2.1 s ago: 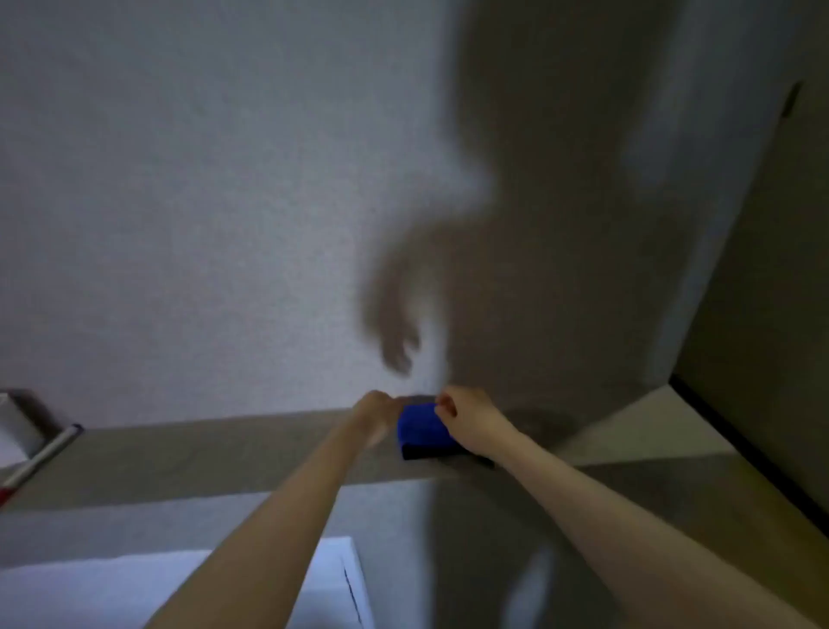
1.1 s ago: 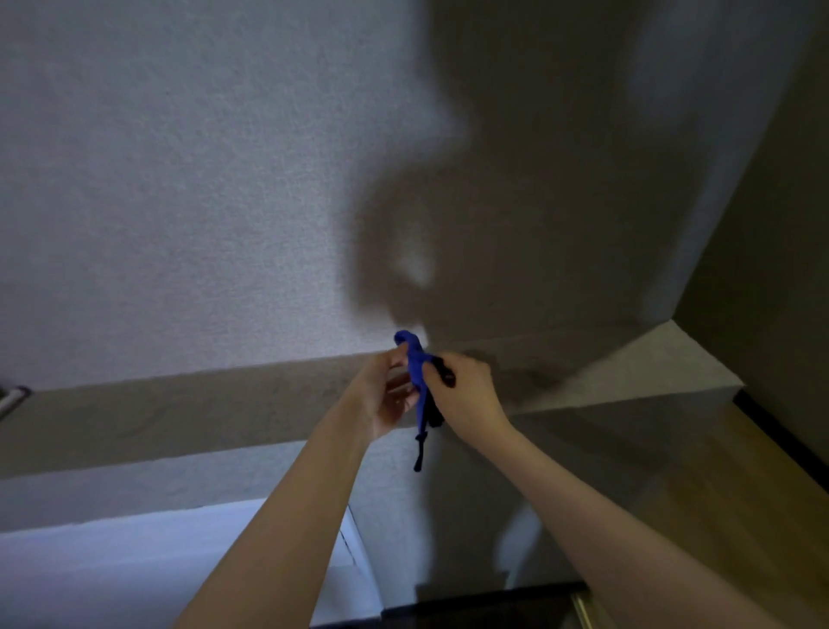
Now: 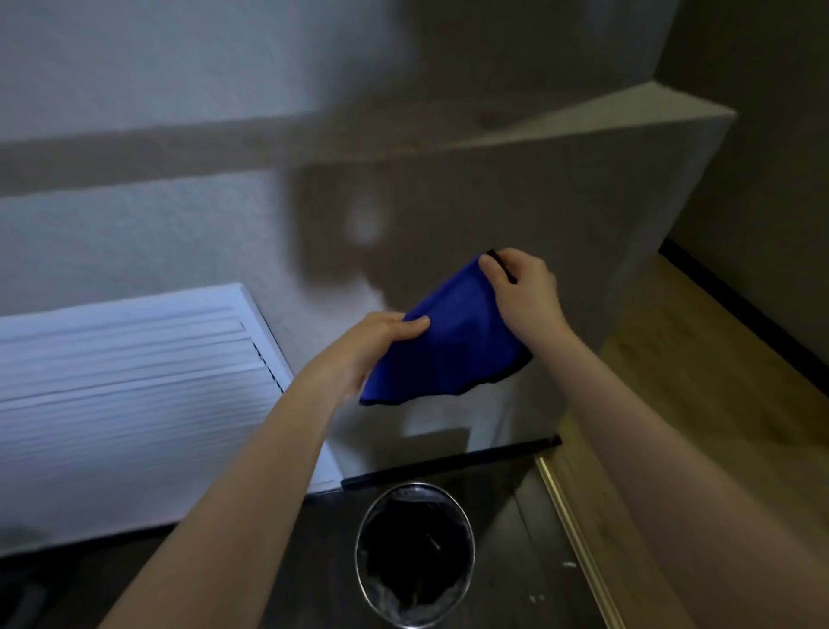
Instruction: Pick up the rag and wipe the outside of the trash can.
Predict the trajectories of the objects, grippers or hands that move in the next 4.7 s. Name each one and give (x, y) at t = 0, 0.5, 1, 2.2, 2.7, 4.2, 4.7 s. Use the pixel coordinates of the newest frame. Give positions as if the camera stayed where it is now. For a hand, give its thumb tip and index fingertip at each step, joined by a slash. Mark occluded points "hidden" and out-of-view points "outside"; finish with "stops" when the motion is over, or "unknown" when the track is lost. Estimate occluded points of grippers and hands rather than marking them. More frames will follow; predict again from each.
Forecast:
blue rag with black trim: (452, 340) (436, 490) (489, 535) (506, 516) (489, 499) (409, 516) (449, 538)
black trash can with metal rim: (414, 555) (414, 555) (414, 555) (395, 529) (414, 549) (411, 549) (406, 547)
left hand: (432, 323)/(441, 334) (451, 438)/(469, 434) (485, 506)/(512, 492) (423, 560)/(434, 566) (368, 523)/(370, 535) (365, 502)/(369, 518) (351, 509)/(360, 525)
right hand: (483, 253)/(480, 276) (443, 417)/(436, 416) (497, 467)/(470, 481) (517, 478)/(500, 484) (505, 471)/(485, 473) (391, 505)/(395, 484) (438, 510)/(444, 498)

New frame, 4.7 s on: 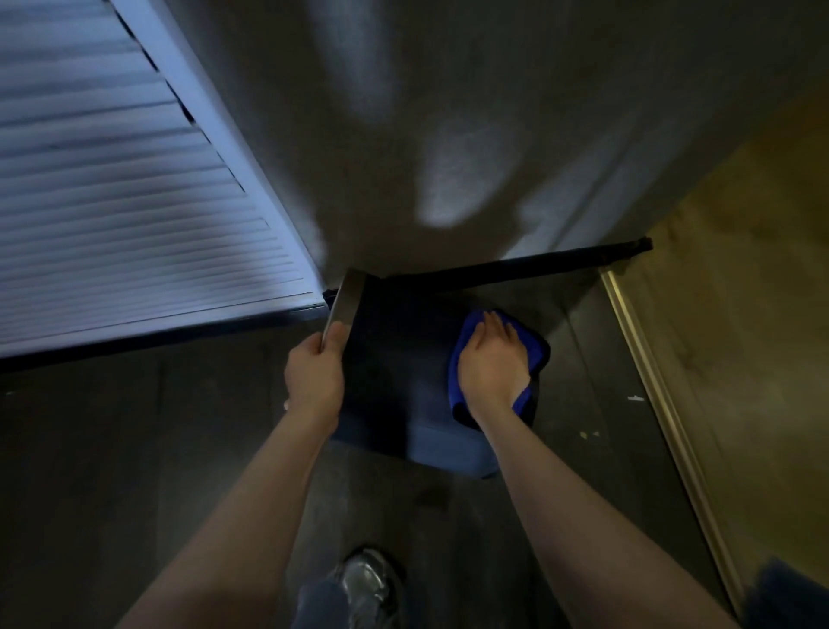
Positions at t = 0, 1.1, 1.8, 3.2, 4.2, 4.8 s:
blue rag with black trim: (495, 366) (417, 368) (413, 342) (501, 369) (490, 369) (526, 375)
black trash can with metal rim: (421, 376) (441, 372) (443, 372) (449, 361) (436, 359) (438, 368)
left hand: (337, 320)/(354, 345) (358, 317)/(374, 334) (362, 307)/(377, 333) (367, 379)/(375, 401) (360, 278)/(360, 309) (366, 289)/(374, 325)
right hand: (483, 327)/(489, 312) (386, 375)/(380, 338) (389, 330)/(385, 300) (505, 333)/(511, 309) (484, 335)/(499, 312) (526, 337)/(530, 313)

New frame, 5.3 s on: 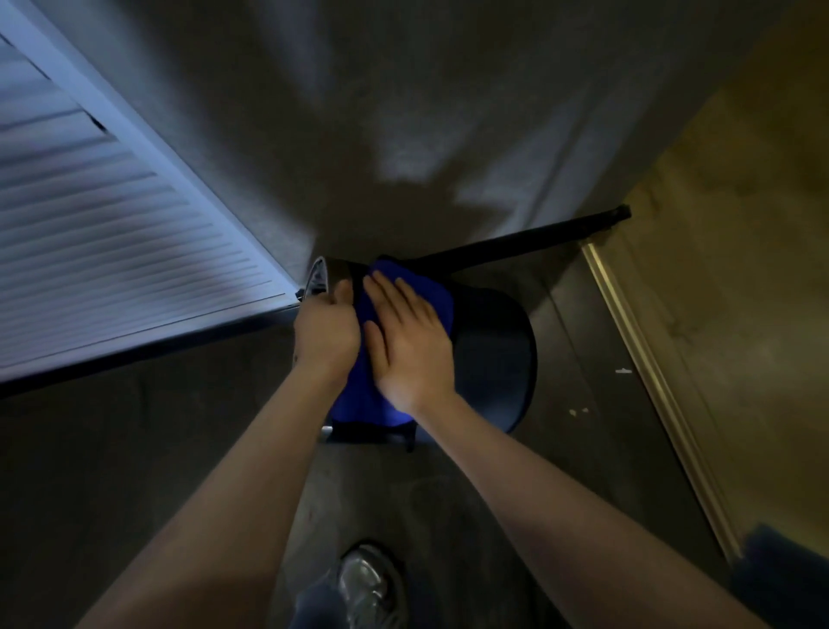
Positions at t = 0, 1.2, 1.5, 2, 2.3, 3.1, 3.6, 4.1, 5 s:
blue rag with black trim: (390, 346) (380, 330) (468, 356) (371, 337) (493, 367) (396, 339) (486, 348) (454, 356) (375, 343)
black trash can with metal rim: (421, 353) (413, 360) (400, 355) (408, 355) (408, 353) (409, 350) (406, 347) (399, 370) (393, 373)
left hand: (344, 278)/(358, 305) (328, 318)/(344, 322) (324, 301)/(335, 310) (323, 304)/(340, 314) (321, 294)/(331, 303) (331, 292)/(341, 305) (304, 380)/(325, 397) (312, 314)/(328, 340) (284, 331)/(306, 345)
right hand: (369, 319)/(370, 281) (349, 300)/(356, 269) (457, 332)/(456, 304) (333, 320)/(344, 277) (477, 351)/(480, 322) (375, 323)/(376, 284) (475, 314)/(478, 289) (445, 306)/(447, 295) (346, 314)/(361, 289)

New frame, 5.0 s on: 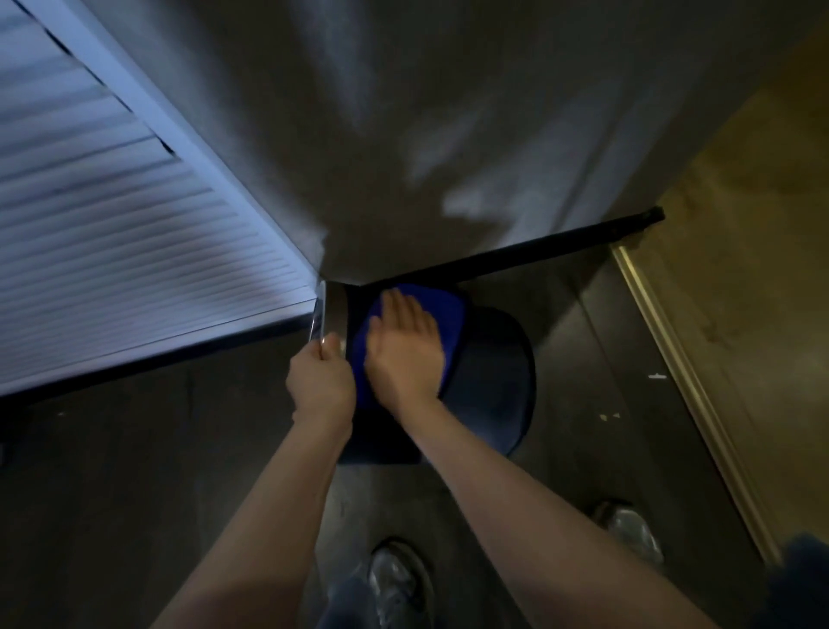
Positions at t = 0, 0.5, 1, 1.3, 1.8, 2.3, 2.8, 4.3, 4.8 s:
blue rag with black trim: (407, 345) (467, 368) (369, 369) (473, 367) (349, 389) (488, 365) (480, 358) (372, 370) (434, 346)
black trash can with metal rim: (424, 374) (405, 379) (407, 385) (397, 388) (403, 388) (400, 384) (399, 377) (376, 382) (373, 377)
left hand: (323, 333)/(342, 346) (311, 345)/(321, 372) (300, 354)/(316, 376) (288, 370)/(300, 392) (295, 362)/(314, 373) (302, 348)/(317, 363) (309, 377)/(328, 393) (285, 335)/(280, 355) (286, 328)/(284, 348)
right hand: (380, 317)/(393, 293) (443, 339)/(449, 312) (335, 351)/(343, 314) (450, 344)/(454, 318) (320, 403)/(317, 361) (463, 354)/(463, 325) (467, 329)/(467, 306) (357, 389)/(351, 349) (402, 328)/(413, 299)

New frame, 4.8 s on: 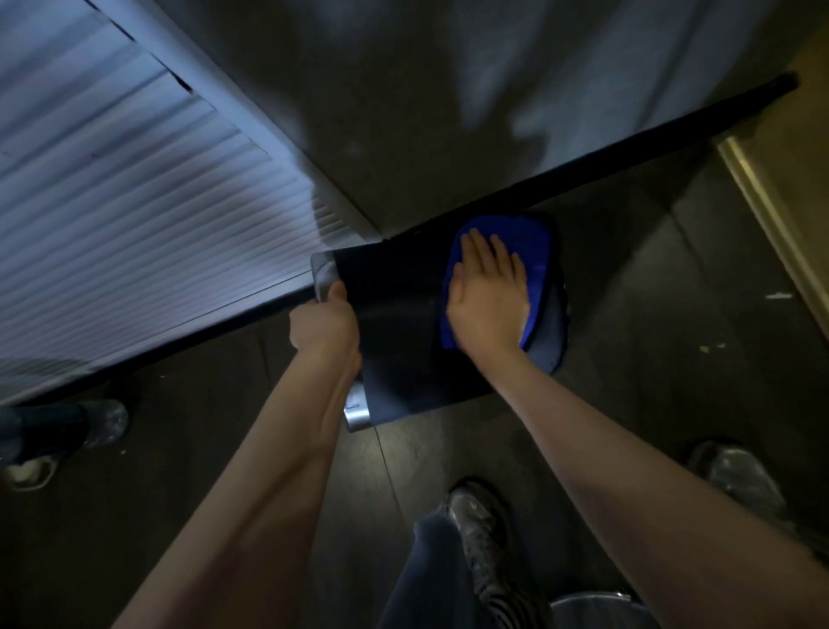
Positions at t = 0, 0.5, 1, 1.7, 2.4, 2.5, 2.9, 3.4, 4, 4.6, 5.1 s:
blue rag with black trim: (499, 281) (532, 296) (565, 292) (535, 302) (508, 298) (516, 294) (426, 265) (541, 291) (419, 285) (429, 268) (443, 260)
black trash can with metal rim: (434, 322) (450, 310) (471, 297) (451, 307) (437, 312) (438, 312) (449, 315) (447, 318) (456, 315) stops
left hand: (338, 276)/(339, 299) (355, 255)/(365, 281) (408, 294)/(410, 329) (351, 273)/(361, 304) (346, 279)/(358, 313) (344, 282)/(354, 310) (350, 287)/(360, 316) (351, 289)/(367, 311) (353, 280)/(382, 311) (358, 279)/(410, 326) (369, 279)/(402, 330)
right hand: (461, 265)/(470, 232) (506, 287)/(505, 254) (558, 259)/(557, 236) (503, 293)/(504, 259) (480, 291)/(476, 259) (492, 274)/(492, 247) (396, 231)/(396, 220) (515, 283)/(524, 254) (384, 264)/(375, 228) (396, 275)/(405, 231) (417, 254)/(419, 214)

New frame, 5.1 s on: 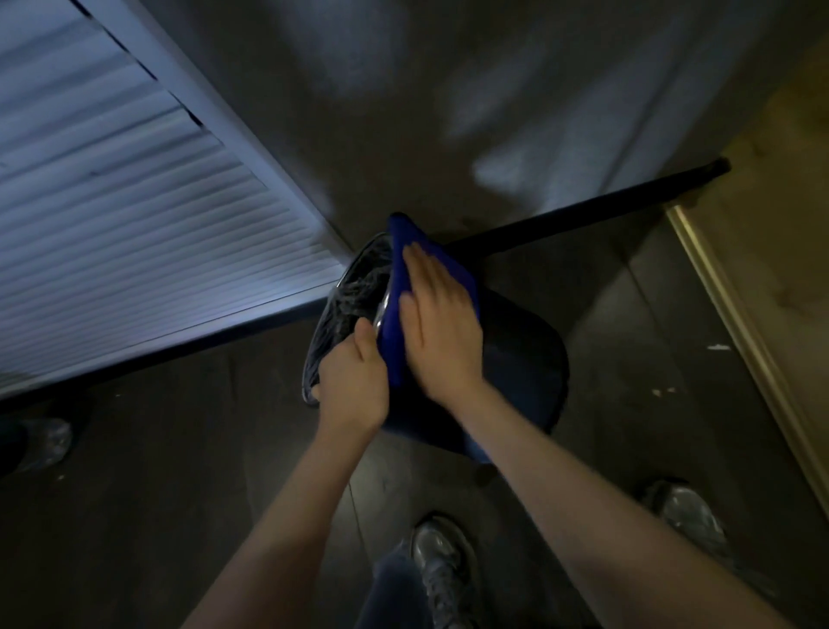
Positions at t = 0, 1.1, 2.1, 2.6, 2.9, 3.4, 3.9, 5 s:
blue rag with black trim: (426, 298) (435, 322) (420, 320) (517, 331) (484, 310) (430, 311) (464, 320) (470, 321)
black trash can with metal rim: (440, 350) (421, 371) (429, 355) (419, 360) (414, 365) (408, 364) (404, 379) (405, 366)
left hand: (356, 312)/(385, 363) (324, 324)/(333, 348) (341, 285)/(341, 302) (324, 298)/(327, 320) (318, 302)/(321, 318) (339, 360)/(349, 353) (325, 313)/(329, 340) (327, 275)/(327, 286)
right hand: (403, 292)/(406, 254) (413, 297)/(415, 277) (377, 318)/(387, 285) (509, 317)/(508, 295) (450, 297)/(454, 275) (409, 295)/(401, 269) (452, 296)/(441, 286) (456, 308)/(448, 284)

